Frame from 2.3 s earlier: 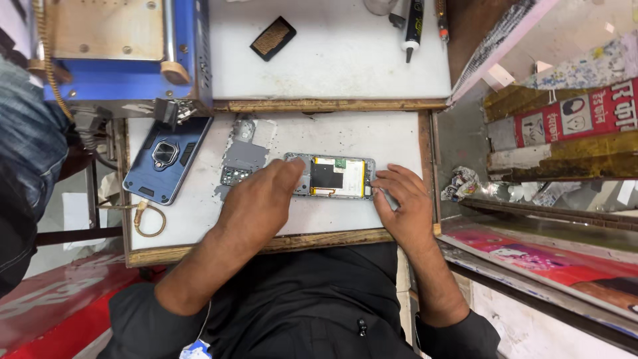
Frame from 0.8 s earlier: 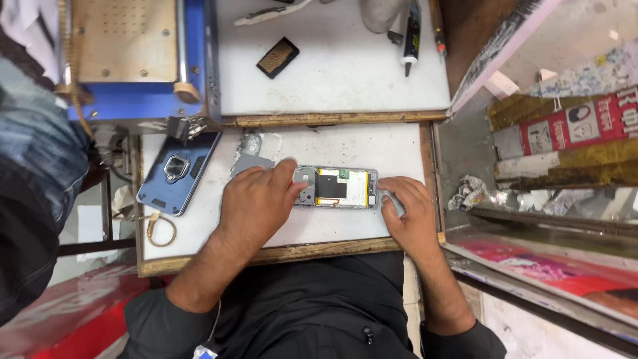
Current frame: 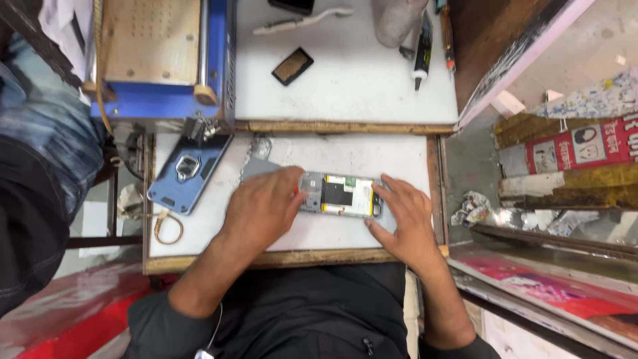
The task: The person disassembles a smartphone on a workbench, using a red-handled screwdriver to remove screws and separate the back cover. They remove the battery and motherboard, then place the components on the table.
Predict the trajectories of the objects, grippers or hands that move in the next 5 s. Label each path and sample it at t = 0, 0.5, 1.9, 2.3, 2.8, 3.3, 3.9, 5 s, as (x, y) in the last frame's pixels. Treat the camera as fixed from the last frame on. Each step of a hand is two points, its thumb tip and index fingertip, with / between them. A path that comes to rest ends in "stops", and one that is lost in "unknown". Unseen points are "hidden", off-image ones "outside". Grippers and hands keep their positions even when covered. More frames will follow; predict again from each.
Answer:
red-handled screwdriver: (299, 196) (271, 185) (297, 195) (295, 194) (302, 194) (310, 192) hidden hidden
left hand: (304, 198)/(297, 175) (276, 194)/(266, 157) (301, 198)/(298, 181) (299, 197)/(295, 181) (300, 199)/(299, 182) (312, 194)/(310, 167) (313, 195)/(311, 176) (308, 204)/(306, 183)

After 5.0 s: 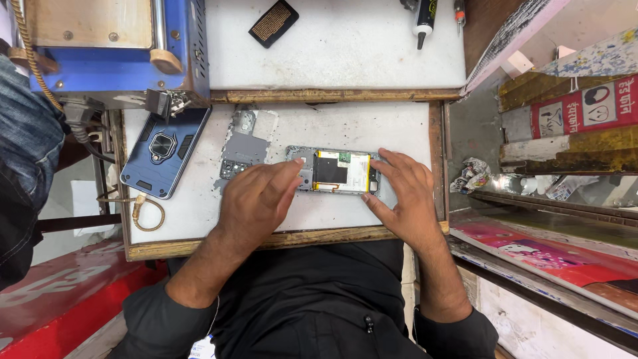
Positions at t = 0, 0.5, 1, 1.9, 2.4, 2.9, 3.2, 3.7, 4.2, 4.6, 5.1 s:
opened smartphone without back cover: (333, 171) (332, 170) (332, 172) (331, 150) (323, 158) (323, 162) (330, 181) (341, 161) (341, 159) (350, 153) (356, 145)
red-handled screwdriver: hidden hidden (220, 165) (201, 192) stops
left hand: (300, 181)/(296, 160) (289, 179)/(305, 169) (227, 165)/(215, 133) (277, 170)/(267, 139) (284, 190)/(277, 160) (288, 186)/(273, 161) (290, 202)/(297, 192) (290, 189)/(297, 174) (284, 185)/(289, 163) (301, 176)/(303, 159) (308, 169)/(315, 152)
right hand: (366, 196)/(374, 162) (367, 196)/(374, 162) (366, 200)/(377, 170) (382, 153)/(372, 147) (374, 134)/(355, 148) (381, 139)/(362, 150) (383, 153)/(366, 118) (379, 152)/(396, 104) (381, 154)/(404, 109) (383, 154)/(398, 107) (370, 158)/(371, 128)

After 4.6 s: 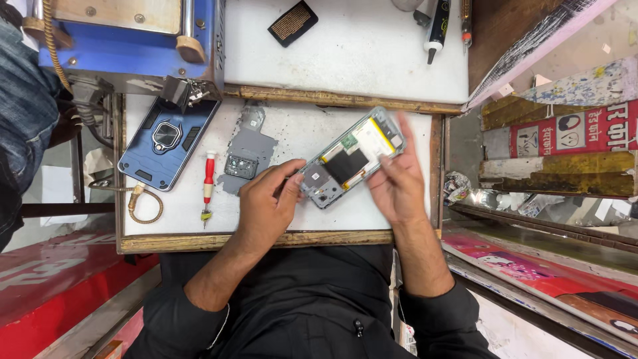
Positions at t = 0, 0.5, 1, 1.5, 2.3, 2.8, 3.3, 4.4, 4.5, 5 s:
opened smartphone without back cover: (350, 158) (356, 150) (344, 148) (335, 154) (336, 148) (330, 151) (326, 156) (331, 150) stops
left hand: (300, 177)/(303, 160) (307, 171)/(314, 154) (313, 173)/(283, 125) (316, 180)/(276, 129) (309, 152)/(307, 126) (305, 148)/(312, 136) (297, 153)/(302, 150) (302, 148)/(309, 139) (302, 148)/(311, 148) (305, 157)/(315, 144)
right hand: (382, 161)/(398, 117) (368, 165)/(370, 136) (380, 165)/(374, 135) (365, 174)/(365, 139) (341, 186)/(336, 170) (334, 185)/(331, 165) (332, 192)/(331, 171) (335, 186)/(332, 169) stops

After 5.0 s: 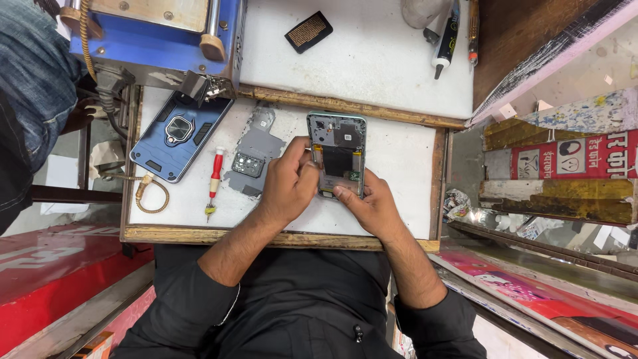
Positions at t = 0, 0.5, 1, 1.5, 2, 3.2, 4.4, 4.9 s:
opened smartphone without back cover: (338, 157) (344, 155) (343, 156) (341, 156) (340, 155) (354, 149) stops
left hand: (310, 161)/(320, 149) (317, 158)/(325, 139) (314, 151)/(326, 151) (313, 153)/(325, 151) (315, 156)/(312, 145) (323, 163)/(320, 146) stops
right hand: (337, 191)/(336, 175) (341, 190)/(339, 173) (340, 191)/(338, 174) (339, 191)/(338, 177) (339, 190)/(340, 174) (347, 186)/(347, 169) stops

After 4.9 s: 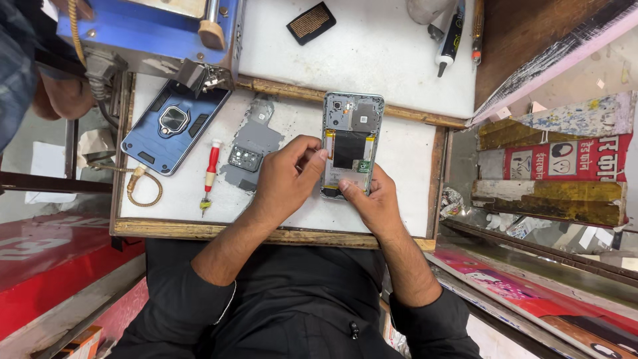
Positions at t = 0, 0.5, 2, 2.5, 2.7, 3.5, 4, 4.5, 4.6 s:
opened smartphone without back cover: (351, 146) (352, 145) (336, 147) (332, 148) (332, 147) (328, 153) (339, 146) (366, 137) (376, 133)
left hand: (323, 157)/(322, 151) (321, 156)/(324, 142) (311, 157)/(311, 151) (313, 157)/(309, 135) (308, 150)/(308, 135) (304, 147)/(299, 144) (311, 145)/(311, 135) (331, 161)/(333, 150) (332, 182)/(336, 152)
right hand: (343, 182)/(343, 166) (344, 181)/(345, 164) (334, 183)/(334, 168) (333, 183)/(334, 166) (333, 183)/(334, 166) (330, 187)/(331, 171) (335, 184)/(335, 168) (354, 173)/(355, 154) (362, 169)/(364, 150)

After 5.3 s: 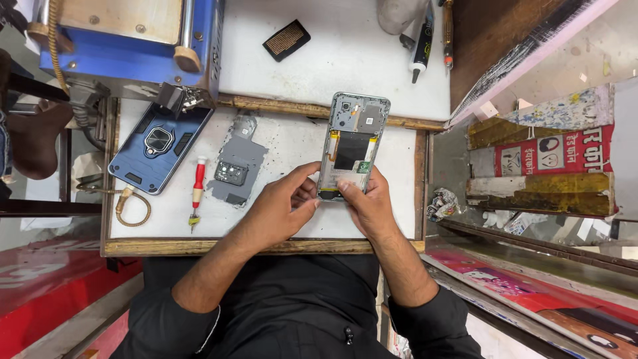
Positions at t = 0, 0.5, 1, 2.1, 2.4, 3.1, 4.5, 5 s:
opened smartphone without back cover: (352, 147) (344, 152) (338, 150) (304, 180) (303, 179) (299, 182) stops
left hand: (317, 203)/(321, 165) (295, 169)/(289, 173) (338, 218)/(318, 162) (174, 122)/(172, 122) (186, 111)/(171, 102) (214, 148)/(226, 138) (321, 182)/(331, 168) (317, 188)/(329, 176)
right hand: (343, 184)/(343, 163) (340, 189)/(337, 169) (356, 187)/(334, 156) (332, 182)/(336, 170) (332, 181)/(335, 169) (329, 184)/(331, 172) stops

